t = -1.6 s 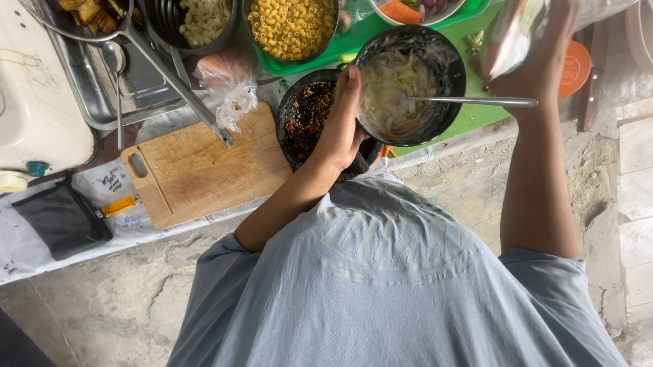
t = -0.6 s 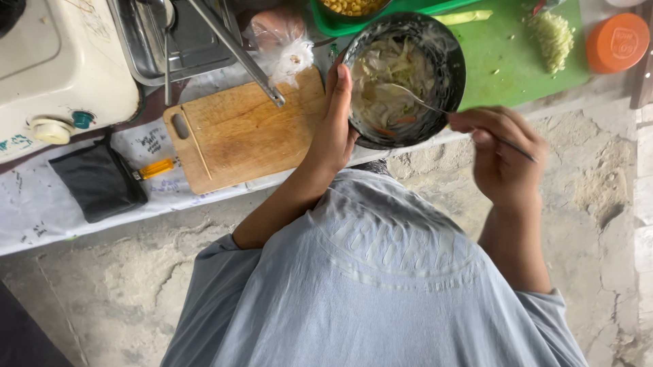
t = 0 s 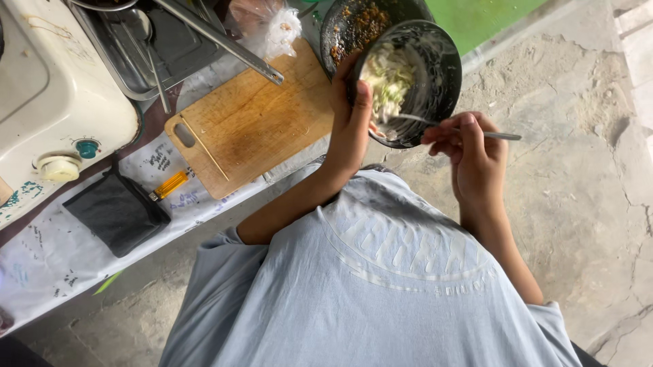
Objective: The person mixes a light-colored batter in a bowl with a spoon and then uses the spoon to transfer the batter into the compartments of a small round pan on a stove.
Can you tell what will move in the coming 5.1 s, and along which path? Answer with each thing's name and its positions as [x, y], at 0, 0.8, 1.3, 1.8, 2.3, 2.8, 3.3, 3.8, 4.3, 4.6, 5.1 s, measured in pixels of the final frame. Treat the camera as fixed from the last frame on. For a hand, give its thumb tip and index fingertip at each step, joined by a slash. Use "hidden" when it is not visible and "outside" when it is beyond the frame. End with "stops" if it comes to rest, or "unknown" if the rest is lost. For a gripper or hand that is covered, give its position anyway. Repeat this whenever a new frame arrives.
black mixing bowl: [405, 84] [361, 159] [324, 148] [330, 126] [310, 109] [299, 113] [297, 122] [286, 123] [293, 108] [292, 106] [296, 103]
metal spoon: [445, 125] [398, 208] [370, 155] [334, 107] [345, 139] [345, 106] [334, 112] [334, 108] [322, 110] [332, 107] [330, 107]
left hand: [357, 87]/[355, 55] [308, 153]/[323, 132] [276, 142]/[291, 122] [281, 114]/[293, 99] [266, 111]/[269, 92] [250, 122]/[257, 100] [250, 122]/[254, 99] [246, 120]/[249, 98] [247, 118]/[249, 95] [246, 118]/[249, 93] [247, 105]/[252, 83]
right hand: [472, 117]/[455, 125] [405, 214]/[398, 212] [403, 172]/[387, 154] [376, 95]/[351, 105] [358, 140]/[356, 136] [367, 114]/[366, 113] [353, 115]/[356, 111] [357, 108]/[361, 112] [338, 118]/[333, 113] [355, 114]/[356, 112] [353, 111]/[351, 103]

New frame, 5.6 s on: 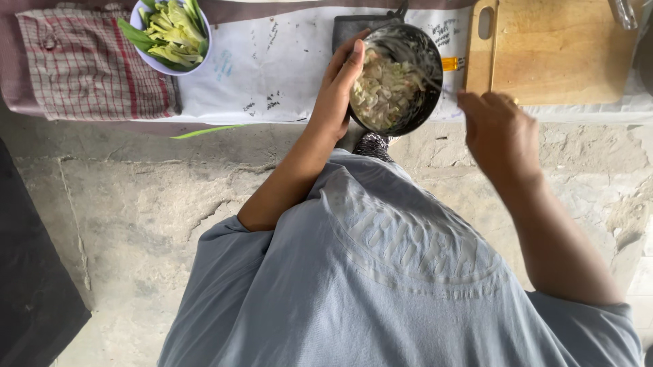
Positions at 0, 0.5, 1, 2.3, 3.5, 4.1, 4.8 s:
black mixing bowl: [395, 80] [392, 79] [391, 74] [387, 78] [393, 91] [381, 82] [393, 78]
metal spoon: [439, 88] [407, 110] [408, 100] [406, 128] [419, 90] [409, 120] [447, 90]
left hand: [358, 51]/[370, 36] [346, 61]/[356, 40] [344, 60]/[352, 37] [340, 51]/[357, 33] [354, 58]/[369, 44] [336, 59]/[350, 40] [339, 58]/[356, 39]
right hand: [464, 100]/[461, 105] [419, 121]/[415, 113] [424, 119]/[424, 116] [418, 137]/[424, 137] [444, 94]/[441, 93] [434, 129]/[432, 131] [460, 103]/[464, 98]

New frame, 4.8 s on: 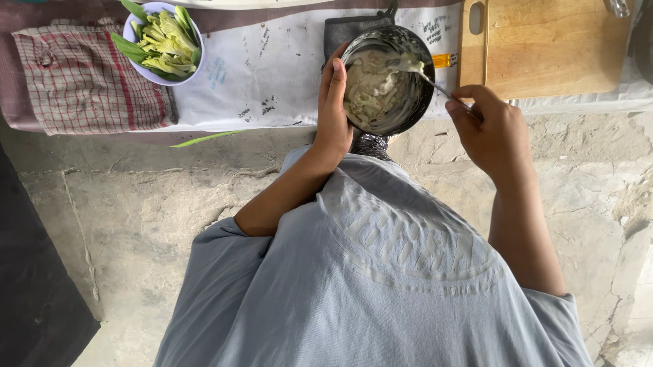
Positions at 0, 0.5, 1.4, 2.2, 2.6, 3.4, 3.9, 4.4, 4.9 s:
black mixing bowl: [387, 81] [388, 92] [384, 82] [389, 89] [387, 78] [393, 97] [390, 102] [381, 90] [379, 75]
metal spoon: [441, 90] [424, 79] [400, 120] [412, 97] [406, 119] [404, 106] [427, 83] [400, 134] [434, 94]
left hand: [332, 63]/[349, 44] [339, 67]/[355, 50] [332, 63]/[349, 45] [340, 65]/[356, 47] [334, 59]/[351, 41] [346, 73]/[361, 55] [343, 73]/[363, 63] [336, 70]/[349, 54] [323, 62]/[344, 42]
right hand: [454, 103]/[459, 97] [440, 85]/[440, 82] [428, 136]/[416, 123] [438, 109]/[432, 100] [442, 135]/[433, 124] [426, 120]/[419, 110] [456, 98]/[448, 97] [412, 139]/[408, 133] [452, 110]/[441, 107]

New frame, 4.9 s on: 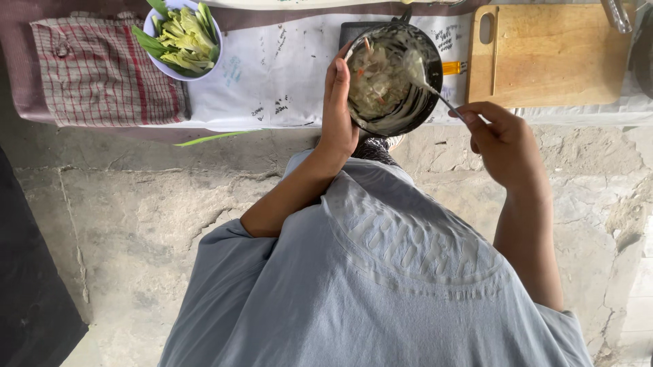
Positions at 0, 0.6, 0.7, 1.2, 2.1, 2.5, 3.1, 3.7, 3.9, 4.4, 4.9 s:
black mixing bowl: [391, 80] [401, 88] [407, 96] [408, 103] [417, 96] [412, 81] [409, 82] [415, 80] [415, 82] [418, 84] [431, 86]
metal spoon: [445, 101] [456, 89] [447, 100] [431, 100] [461, 81] [439, 124] [460, 102] [443, 143] [467, 130] [452, 142] [474, 146]
left hand: [337, 63]/[358, 45] [344, 64]/[367, 58] [348, 64]/[377, 60] [349, 59]/[380, 61] [384, 64]/[390, 54] [373, 67]/[374, 43] [357, 66]/[366, 48] [357, 61]/[378, 53] [359, 62]/[377, 52] [363, 60]/[379, 50] [381, 57]/[393, 44]
right hand: [462, 117]/[450, 114] [475, 111]/[472, 104] [467, 105]/[462, 98] [461, 105]/[456, 100] [489, 94]/[485, 89] [452, 129]/[452, 123] [475, 112]/[473, 100] [472, 156]/[455, 152] [485, 140]/[472, 137] [475, 163]/[464, 160] [494, 166]/[483, 162]

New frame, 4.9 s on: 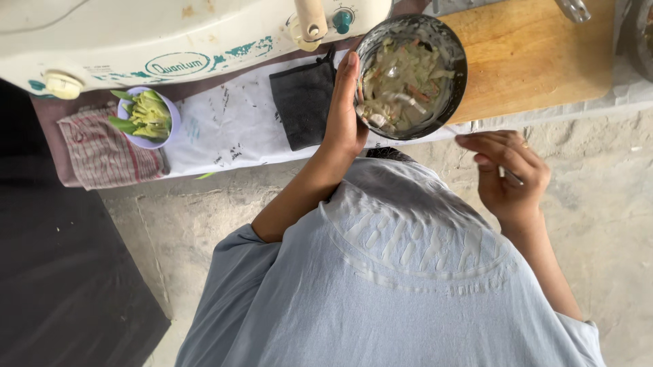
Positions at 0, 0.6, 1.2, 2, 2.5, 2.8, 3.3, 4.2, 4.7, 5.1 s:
black mixing bowl: [409, 77] [438, 78] [444, 87] [441, 82] [437, 74] [430, 79] [443, 89] [433, 88] [440, 99] [446, 106]
metal spoon: [452, 131] [450, 133] [470, 133] [472, 125] [448, 131] [467, 121] [458, 124] [488, 139] [496, 120] [488, 133]
left hand: [350, 60]/[366, 44] [393, 66]/[396, 41] [389, 61]/[404, 49] [391, 67]/[395, 50] [381, 61]/[386, 46] [375, 62]/[384, 45] [391, 62]/[397, 48] [386, 60]/[396, 51] [383, 72]/[400, 61] [388, 70]/[410, 65]
right hand: [477, 148]/[462, 145] [487, 149]/[467, 145] [496, 156]/[485, 147] [495, 141]/[482, 134] [485, 149]/[473, 141] [494, 139]/[477, 129] [484, 143]/[469, 135] [497, 147]/[490, 149] [551, 116]/[521, 127] [530, 127]/[500, 143]

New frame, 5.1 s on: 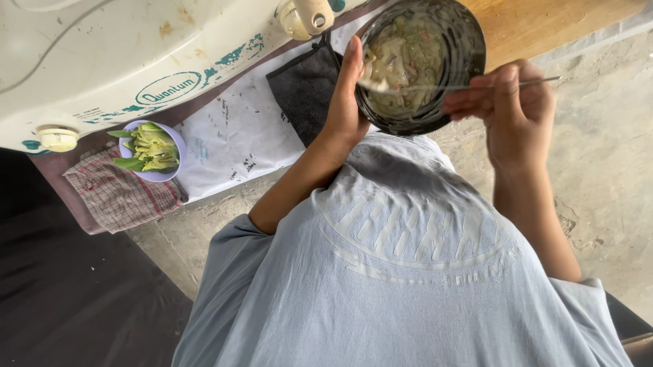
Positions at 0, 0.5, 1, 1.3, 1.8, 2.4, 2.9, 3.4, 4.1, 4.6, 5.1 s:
black mixing bowl: [419, 67] [413, 62] [410, 66] [410, 64] [417, 69] [411, 59] [409, 50] [407, 46] [402, 47] stops
metal spoon: [464, 88] [455, 62] [488, 84] [426, 108] [439, 98] [438, 110] [446, 98] [465, 93] [456, 92] [438, 91] [443, 87]
left hand: [346, 47]/[373, 34] [338, 52]/[378, 37] [340, 52]/[365, 33] [341, 46]/[368, 29] [344, 45]/[364, 36] [342, 41]/[359, 27] [337, 44]/[350, 24] [337, 43]/[354, 14] [329, 44]/[344, 18] [345, 47]/[349, 17] [330, 45]/[344, 22]
right hand: [508, 70]/[481, 95] [507, 59]/[476, 71] [527, 71]/[500, 91] [452, 122]/[434, 105] [460, 111]/[447, 104] [471, 117]/[456, 117] [473, 106]/[457, 105] [483, 101]/[469, 105] [485, 100]/[470, 102] [489, 80]/[462, 90] [497, 93]/[475, 95]

